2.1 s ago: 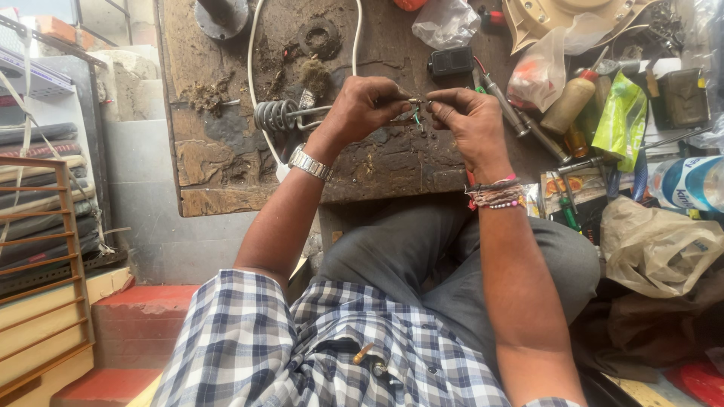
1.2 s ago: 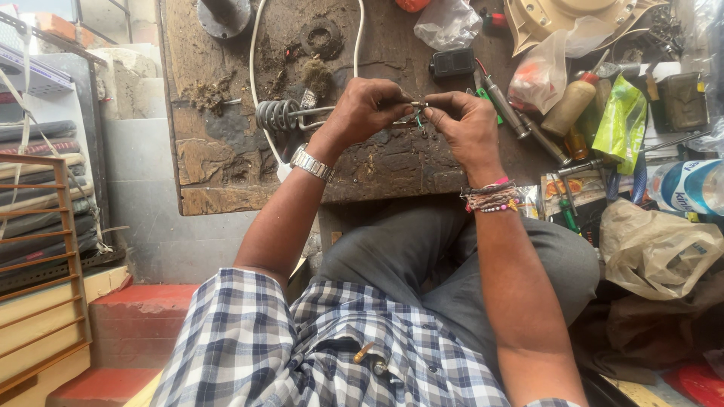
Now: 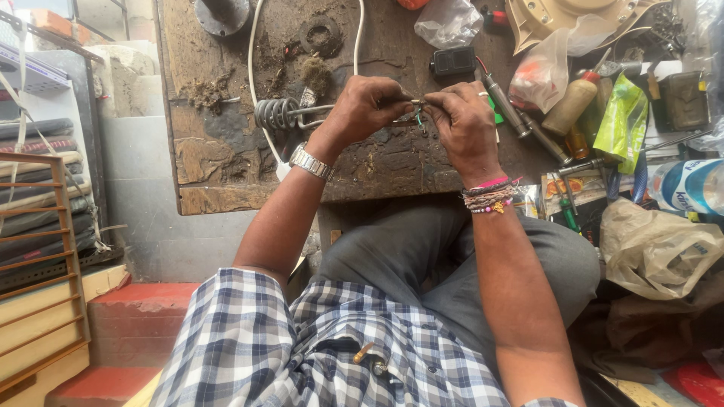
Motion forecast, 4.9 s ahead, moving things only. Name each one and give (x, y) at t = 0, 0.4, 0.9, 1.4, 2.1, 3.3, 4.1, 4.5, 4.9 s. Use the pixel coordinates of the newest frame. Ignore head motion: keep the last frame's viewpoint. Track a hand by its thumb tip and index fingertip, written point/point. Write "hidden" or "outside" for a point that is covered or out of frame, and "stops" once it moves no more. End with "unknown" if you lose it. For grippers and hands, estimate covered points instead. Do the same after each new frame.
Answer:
white power cord with plug: (361, 28) (359, 28) (360, 28) (360, 27) (353, 29) (347, 35) stops
left hand: (411, 107)/(399, 108) (410, 107)/(402, 107) (411, 107)/(402, 107) (409, 111)/(401, 109) (409, 117)/(399, 109) (398, 117)/(398, 109) stops
right hand: (423, 108)/(429, 98) (426, 108)/(431, 98) (425, 109)/(428, 98) (425, 111)/(427, 101) (424, 115)/(424, 114) (427, 122)/(426, 113) (429, 128)/(438, 123) (415, 120)/(419, 117) (413, 121)/(419, 115)

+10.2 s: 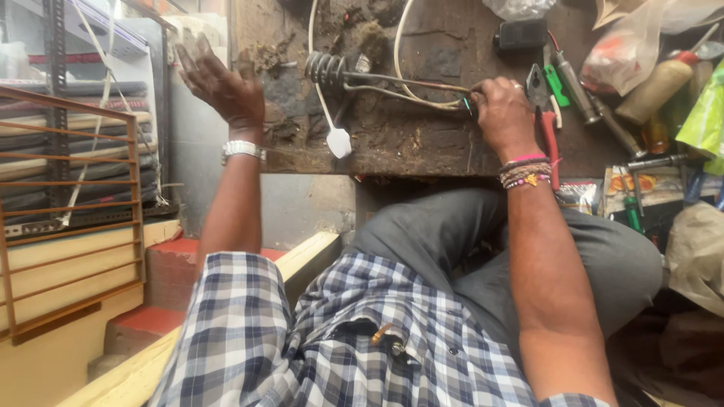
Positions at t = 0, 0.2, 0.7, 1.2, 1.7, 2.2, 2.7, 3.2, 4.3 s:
left hand: (246, 47)/(210, 29) (389, 79)/(391, 61) (450, 91)/(460, 75) stops
right hand: (474, 93)/(478, 91) (476, 91)/(479, 89) (479, 95)/(483, 89) (487, 94)/(489, 83) (482, 94)/(478, 87) (476, 99)/(474, 88) (477, 97)/(475, 84) (477, 96)/(475, 86) (483, 91)/(488, 79)

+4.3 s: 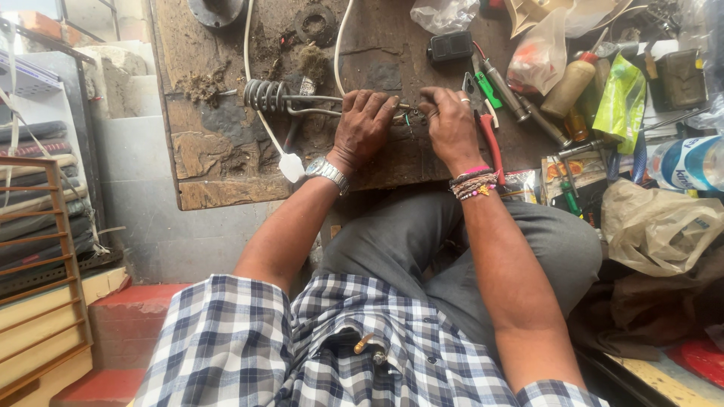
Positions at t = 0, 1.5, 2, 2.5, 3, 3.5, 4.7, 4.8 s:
right hand: (419, 107)/(423, 96) (417, 114)/(418, 103) (420, 111)/(420, 113) (418, 114)/(418, 107) (425, 113)/(417, 106) (418, 113)/(418, 112) stops

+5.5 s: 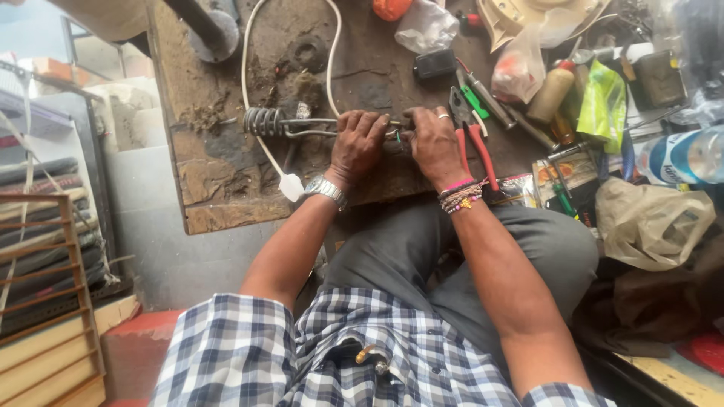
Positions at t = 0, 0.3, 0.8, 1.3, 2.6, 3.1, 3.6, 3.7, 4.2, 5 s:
left hand: (380, 128)/(386, 114) (380, 130)/(386, 114) (380, 130)/(386, 114) (387, 139)/(385, 116) (393, 134)/(392, 127) (391, 126)/(401, 114) (390, 125)/(401, 113) (391, 126)/(402, 112) (391, 127)/(395, 115) (388, 131)/(389, 126)
right hand: (411, 129)/(408, 119) (414, 126)/(408, 119) (413, 125)/(408, 122) (409, 124)/(408, 125) (419, 116)/(421, 101) (415, 133)/(417, 126) (407, 133)/(411, 128) (407, 131)/(412, 129) (418, 122)/(406, 113) (418, 128)/(401, 118)

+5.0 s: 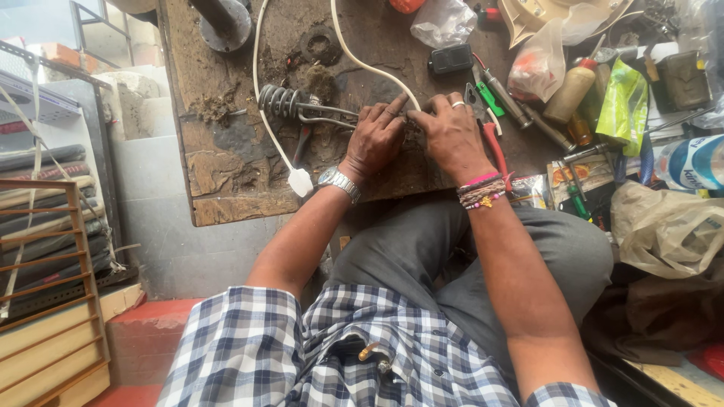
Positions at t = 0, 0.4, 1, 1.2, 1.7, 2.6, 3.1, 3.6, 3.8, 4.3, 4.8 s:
left hand: (399, 125)/(400, 120) (398, 133)/(401, 120) (403, 129)/(403, 109) (408, 131)/(411, 115) (409, 123)/(414, 110) stops
right hand: (430, 123)/(413, 112) (420, 121)/(424, 117) (427, 112)/(426, 109) (432, 107)/(435, 108) (425, 125)/(431, 118) (417, 125)/(427, 125) stops

